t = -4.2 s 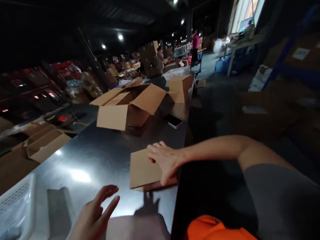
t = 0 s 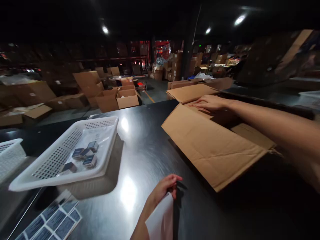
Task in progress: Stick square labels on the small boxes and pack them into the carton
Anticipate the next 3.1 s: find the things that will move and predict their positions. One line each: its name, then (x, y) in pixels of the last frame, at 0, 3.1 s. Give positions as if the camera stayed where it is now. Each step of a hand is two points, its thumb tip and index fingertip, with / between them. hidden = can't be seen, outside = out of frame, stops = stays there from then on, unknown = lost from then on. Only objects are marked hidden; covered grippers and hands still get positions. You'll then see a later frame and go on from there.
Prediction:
left hand: (176, 177)/(182, 182) outside

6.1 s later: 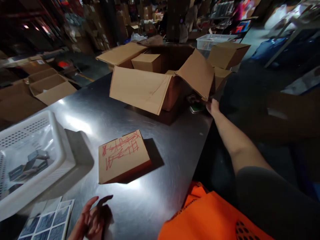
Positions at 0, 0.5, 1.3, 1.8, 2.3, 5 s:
small cardboard box with red writing: (124, 158) (124, 158) (124, 158) (124, 158) (124, 158) (132, 177)
left hand: (89, 213)/(94, 198) (88, 211)/(96, 198) (90, 210)/(96, 197) (92, 209)/(97, 197) (93, 210)/(97, 197) (119, 187)/(105, 173)
right hand: (201, 100)/(204, 100) (195, 111)/(200, 104) (192, 113)/(197, 102) (193, 112)/(202, 102) (192, 112)/(198, 104) (186, 123)/(182, 115)

